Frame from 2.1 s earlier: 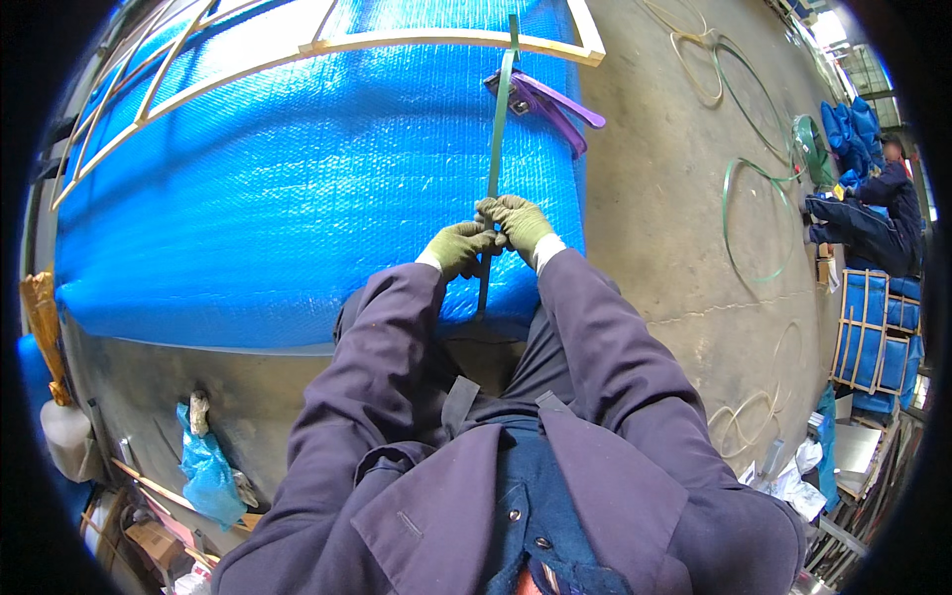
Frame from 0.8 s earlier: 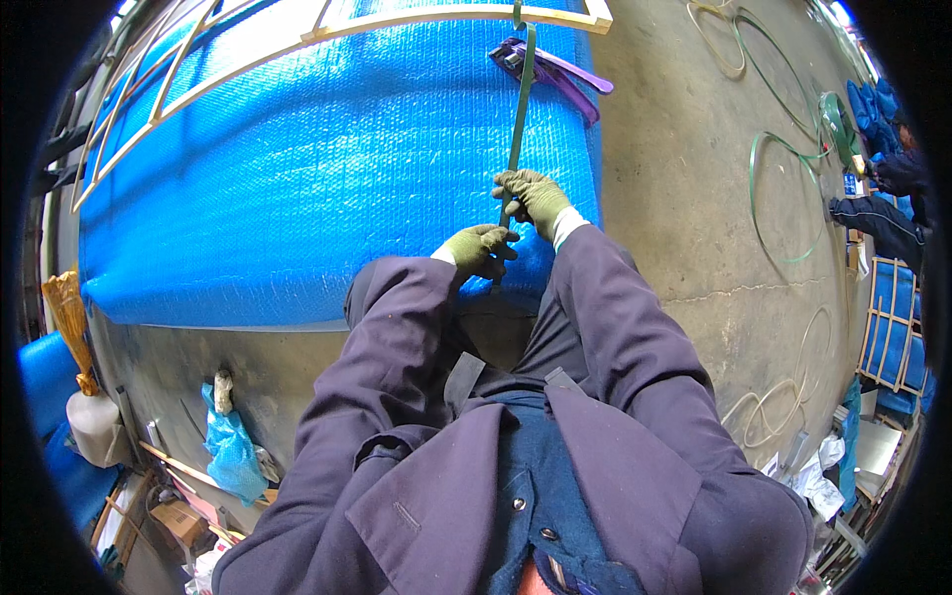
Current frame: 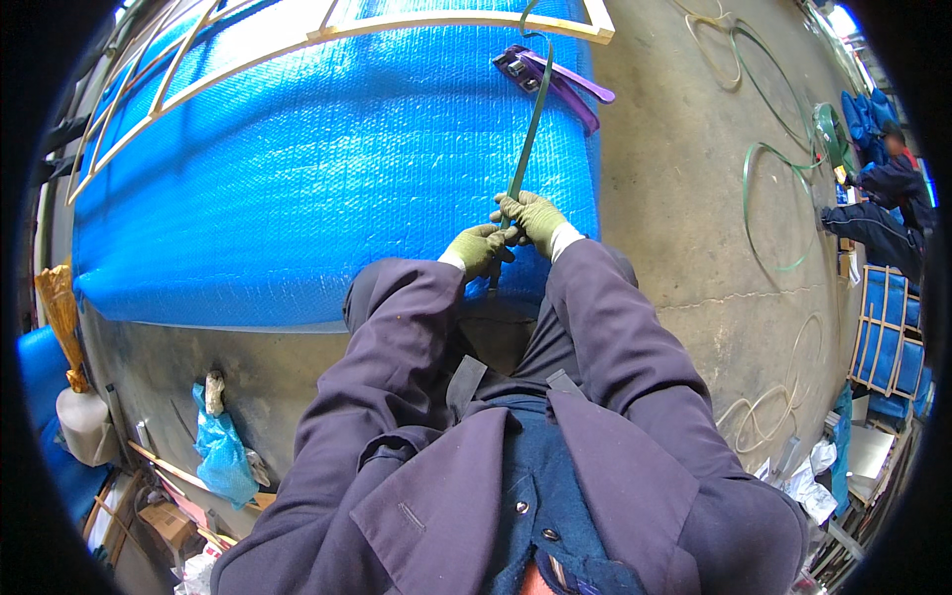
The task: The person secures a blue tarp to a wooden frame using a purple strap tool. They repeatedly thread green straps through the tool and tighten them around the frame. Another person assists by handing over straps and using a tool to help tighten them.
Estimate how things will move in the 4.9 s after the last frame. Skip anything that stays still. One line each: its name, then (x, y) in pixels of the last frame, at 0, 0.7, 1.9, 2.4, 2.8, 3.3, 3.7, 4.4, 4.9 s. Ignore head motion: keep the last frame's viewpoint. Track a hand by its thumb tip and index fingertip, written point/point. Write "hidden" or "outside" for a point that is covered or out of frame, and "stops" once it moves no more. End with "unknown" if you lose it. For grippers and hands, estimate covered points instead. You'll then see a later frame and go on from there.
right hand: (501, 195)/(496, 203) (509, 186)/(505, 191) (528, 178)/(525, 179) (528, 180)/(525, 175) (527, 179)/(523, 174) (528, 180)/(525, 175) (530, 180)/(526, 175) (532, 254)/(534, 253) (535, 262)/(542, 259)

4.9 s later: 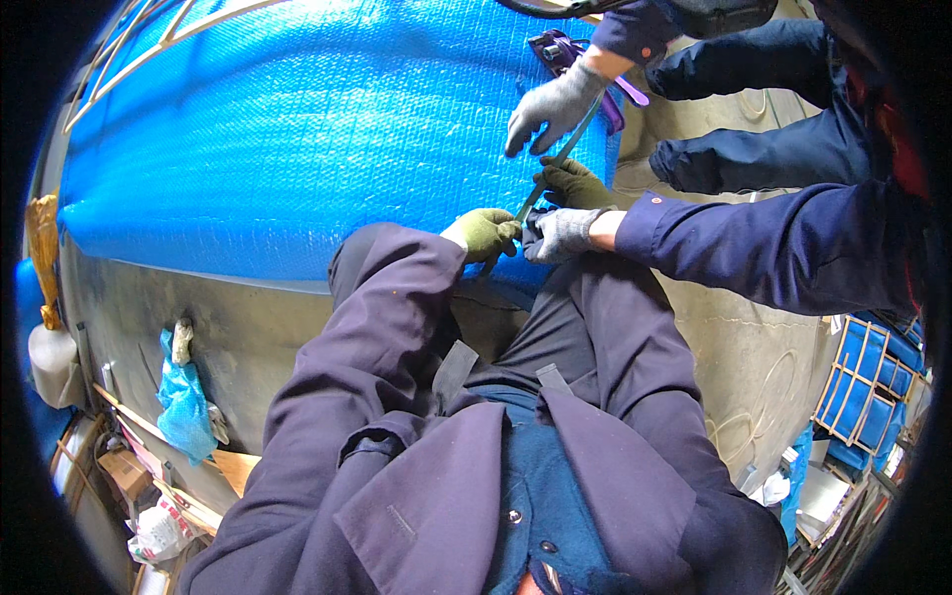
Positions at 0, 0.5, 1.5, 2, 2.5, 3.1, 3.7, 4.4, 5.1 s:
green plastic strap with metal seal: (531, 201) (525, 211) (532, 202) (536, 195) (521, 194) (504, 194) (512, 202) (522, 200) (517, 206)
left hand: (517, 226)/(520, 235) (520, 225)/(522, 235) (520, 230)/(523, 241) (530, 214)/(529, 222) (521, 209)/(517, 219) (498, 228)/(496, 242) (506, 244)/(508, 237) (515, 215)/(516, 225) (519, 239)/(516, 241)
right hand: (534, 251)/(541, 249) (530, 247)/(534, 242) (547, 169)/(544, 162) (540, 170)/(537, 164) (526, 172)/(524, 161) (509, 167)/(505, 156) (516, 175)/(510, 162) (526, 173)/(522, 166) (525, 172)/(520, 164)

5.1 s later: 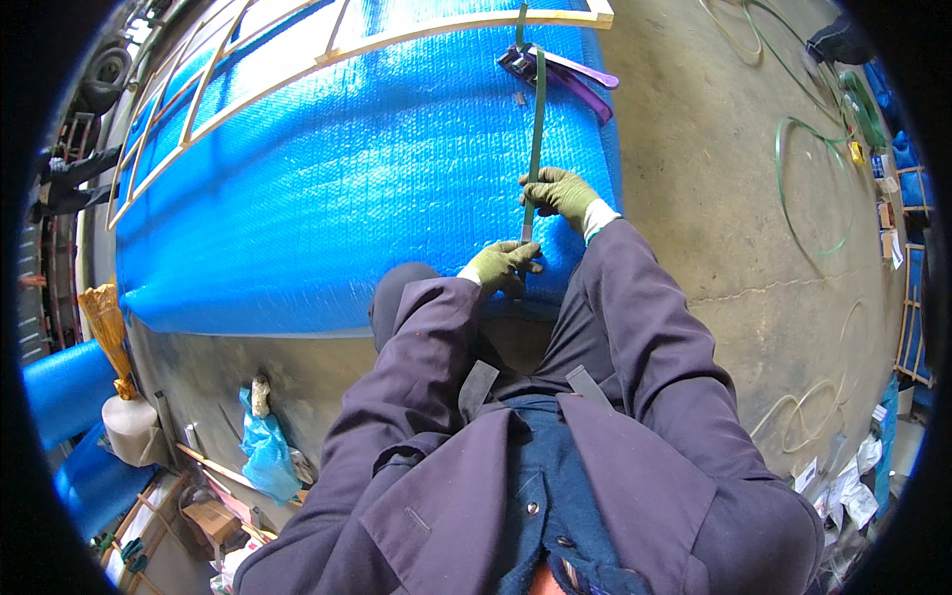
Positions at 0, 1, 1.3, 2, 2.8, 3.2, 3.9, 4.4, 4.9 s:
green plastic strap with metal seal: (528, 220) (530, 225) (533, 217) (537, 218) (538, 216) (538, 216) (538, 233) stops
left hand: (537, 250)/(539, 253) (521, 287)/(540, 255) (532, 259)/(542, 255) (537, 250)/(546, 250) (536, 249)/(543, 255) (534, 249)/(543, 255) (537, 250)/(546, 257) stops
right hand: (525, 186)/(520, 180) (527, 186)/(521, 180) (532, 183)/(527, 177) (538, 180)/(537, 176) (536, 184)/(536, 181) (538, 182)/(537, 181) stops

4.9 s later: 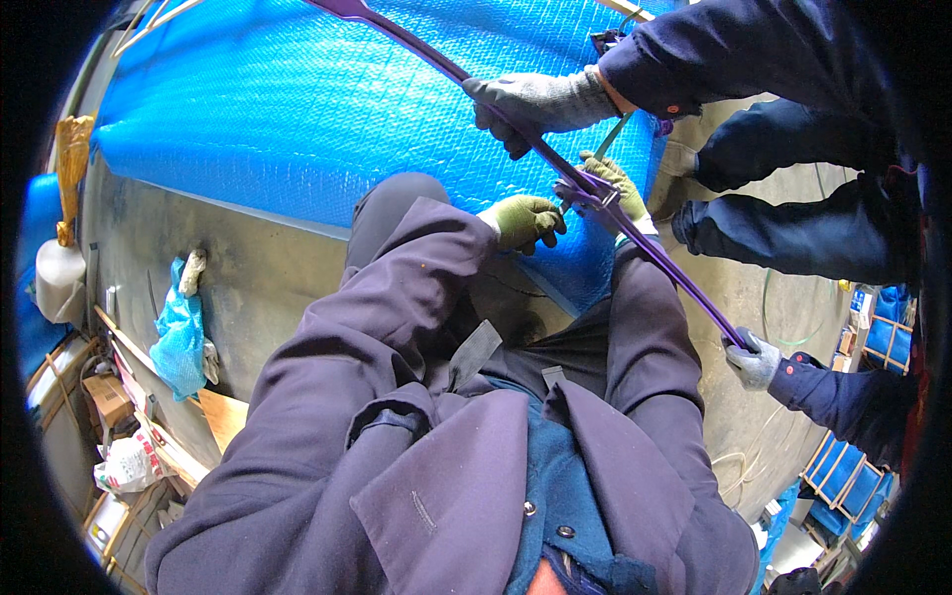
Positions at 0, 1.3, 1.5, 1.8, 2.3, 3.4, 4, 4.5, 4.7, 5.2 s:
green plastic strap with metal seal: (565, 205) (595, 149) (593, 148) (592, 147) (590, 146) (571, 183) (567, 172) (568, 155) (555, 143) (583, 148)
purple strap tensioner: (613, 46) (613, 46) (613, 46) (613, 46) (613, 46) (613, 46) (613, 46) (629, 55) (629, 63) (634, 72)
left hand: (557, 221)/(562, 231) (544, 217)/(554, 226) (545, 218)/(553, 225) (549, 221)/(558, 228) (536, 221)/(545, 231) (562, 221)/(560, 227) (558, 228)/(559, 233) (567, 176)/(575, 185) (561, 165)/(570, 175) (548, 210)/(554, 209)
right hand: (593, 159)/(583, 155) (582, 159)/(576, 156) (579, 158)/(573, 155) (573, 166)/(568, 157) (569, 164)/(564, 162) (601, 151)/(571, 152) (572, 137)/(563, 141) (658, 90)/(691, 71) (651, 97)/(679, 78) (627, 58)/(591, 56)

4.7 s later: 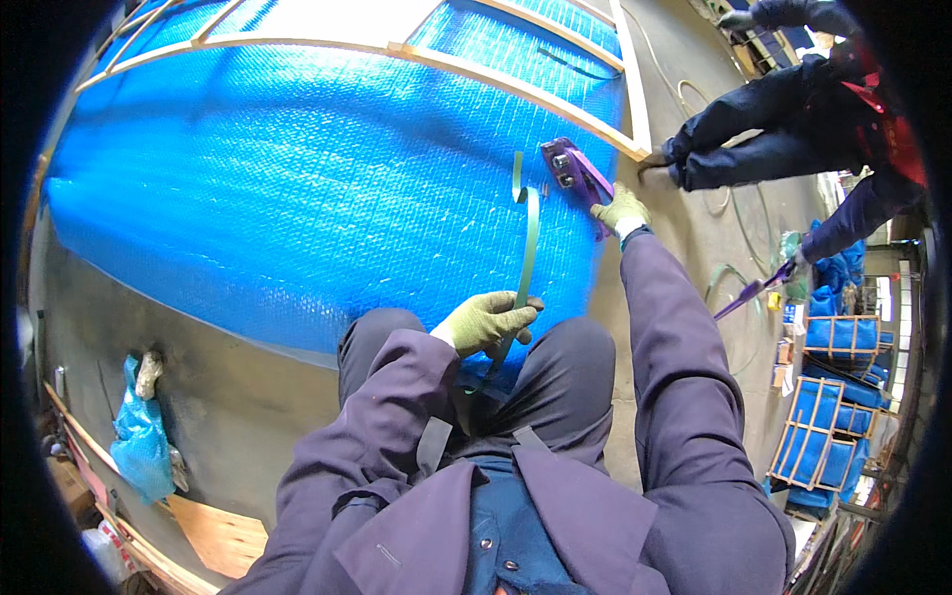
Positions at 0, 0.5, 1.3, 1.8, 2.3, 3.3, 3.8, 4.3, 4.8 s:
green plastic strap with metal seal: (525, 283) (546, 280) (503, 275) (499, 260) (512, 242) (497, 210) (501, 216) (508, 234) (495, 232)
green plastic strap: (571, 65) (571, 65) (571, 65) (571, 65) (571, 65) (567, 133) (558, 158) (552, 195) (547, 189)
left hand: (533, 307)/(536, 308) (515, 335)/(518, 331) (498, 184)/(489, 200) (523, 190)/(512, 213) (513, 199)/(513, 215) (500, 187)/(505, 193) (505, 180)/(502, 174) (533, 187)/(534, 195) (542, 184)/(545, 200)
right hand: (595, 206)/(620, 182) (589, 195)/(555, 191) (504, 226)/(478, 229) (495, 241)/(487, 262) (569, 199)/(570, 198) (580, 91)/(591, 106) (553, 146)/(546, 156) (549, 190)/(534, 206) (540, 195)/(523, 216)

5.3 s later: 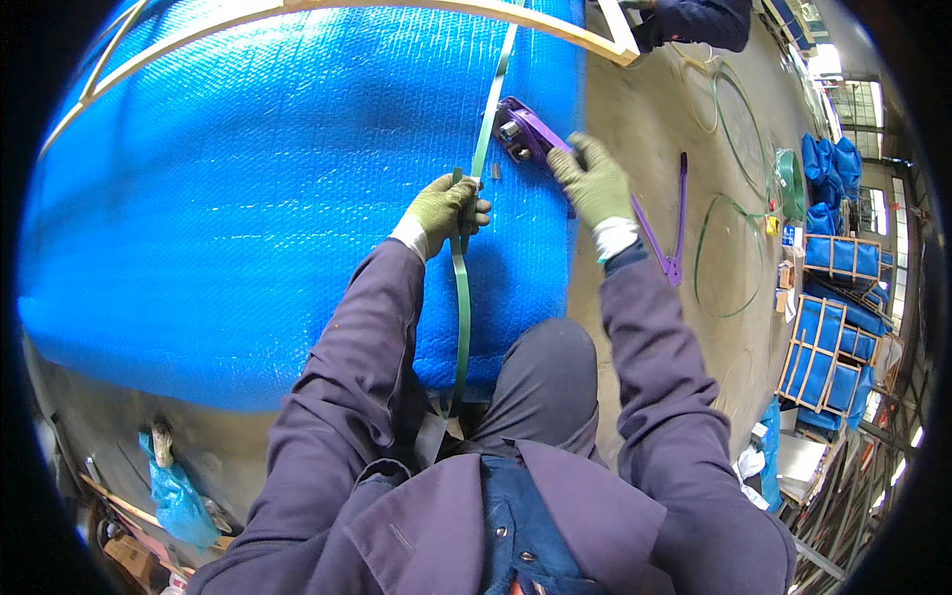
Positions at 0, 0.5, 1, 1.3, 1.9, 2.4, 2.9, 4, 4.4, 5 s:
green plastic strap with metal seal: (460, 268) (454, 266) (454, 267) (450, 270) (426, 281) (419, 285) (421, 286) (400, 283) (403, 287) (400, 293)
green plastic strap: (479, 161) (465, 149) (465, 152) (459, 150) (427, 155) (417, 158) (414, 157) (414, 148) (420, 147) (415, 155)
purple strap tensioner: (535, 138) (535, 141) (516, 191) (504, 198) (466, 205) (457, 205) (453, 204) (454, 202) (451, 208) (450, 212)
left hand: (473, 179)/(479, 189) (463, 170)/(464, 176) (460, 169)/(463, 171) (452, 175)/(457, 176) (418, 181)/(422, 181) (411, 182)/(413, 181) (408, 180)/(406, 178) (413, 181)/(418, 168) stops
right hand: (547, 158)/(569, 144) (556, 178)/(555, 171) (517, 229)/(522, 225) (502, 237)/(507, 229) (470, 241)/(472, 236) (460, 236)/(462, 240) (453, 247)/(455, 244) (457, 235)/(463, 238) (439, 241)/(444, 221) (437, 234)/(458, 204)

